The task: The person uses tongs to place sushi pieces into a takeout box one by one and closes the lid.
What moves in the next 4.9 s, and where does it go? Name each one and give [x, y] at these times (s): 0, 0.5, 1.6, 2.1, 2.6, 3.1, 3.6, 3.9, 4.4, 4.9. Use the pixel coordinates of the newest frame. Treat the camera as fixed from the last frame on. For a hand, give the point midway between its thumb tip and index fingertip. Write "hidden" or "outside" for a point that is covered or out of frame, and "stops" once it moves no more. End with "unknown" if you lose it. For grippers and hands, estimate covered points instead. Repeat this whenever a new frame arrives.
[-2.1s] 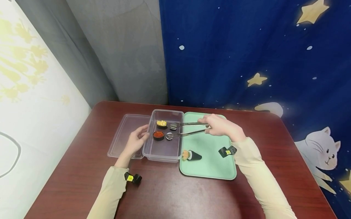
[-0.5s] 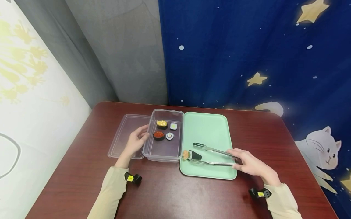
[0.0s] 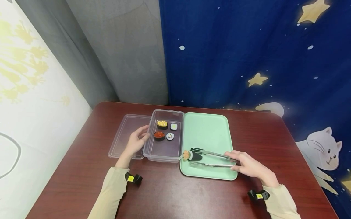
metal tongs: [216, 160] [215, 159] [220, 141] [204, 135] [188, 138] [180, 140] [178, 141] [177, 141] [181, 139] [193, 134]
cone-shaped sushi hand roll: [191, 156] [192, 156] [197, 135] [178, 132] [163, 139] [159, 144] [159, 146] stops
right hand: [225, 162] [224, 162] [231, 147] [213, 138] [196, 138] [190, 140] [187, 140] [188, 140] [190, 139] [199, 137]

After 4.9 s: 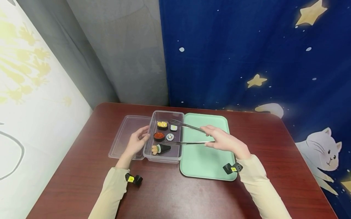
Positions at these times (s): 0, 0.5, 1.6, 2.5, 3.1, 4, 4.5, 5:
metal tongs: [193, 135] [209, 133] [242, 141] [249, 146] [249, 149] stops
left hand: [146, 131] [146, 131] [146, 131] [146, 131] [146, 131] [136, 131] [124, 134] [115, 139]
right hand: [199, 137] [215, 138] [244, 150] [249, 154] [247, 149] [215, 133] [187, 127] [159, 128]

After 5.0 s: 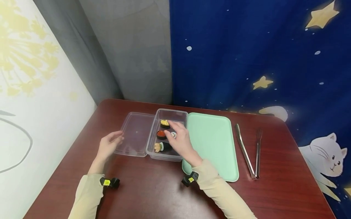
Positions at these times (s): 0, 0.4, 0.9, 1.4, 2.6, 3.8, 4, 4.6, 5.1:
clear plastic lid: [135, 134] [135, 134] [135, 134] [135, 134] [117, 137] [106, 124] [105, 125] [106, 128] [109, 126]
left hand: [118, 135] [111, 136] [111, 138] [112, 138] [92, 142] [83, 132] [82, 131] [81, 127] [87, 124]
right hand: [163, 126] [142, 132] [125, 137] [125, 144] [130, 140] [124, 127] [124, 126] [125, 125] [129, 124]

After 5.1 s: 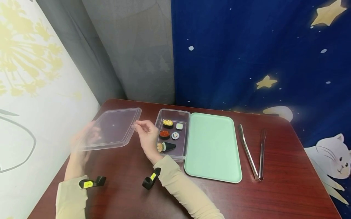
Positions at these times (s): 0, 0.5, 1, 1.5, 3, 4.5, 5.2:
clear plastic lid: [111, 127] [119, 127] [135, 124] [156, 123] [170, 133] stops
left hand: [90, 124] [96, 123] [113, 117] [136, 119] [152, 123] unknown
right hand: [131, 124] [138, 122] [152, 119] [174, 120] [185, 129] [185, 115] [181, 158]

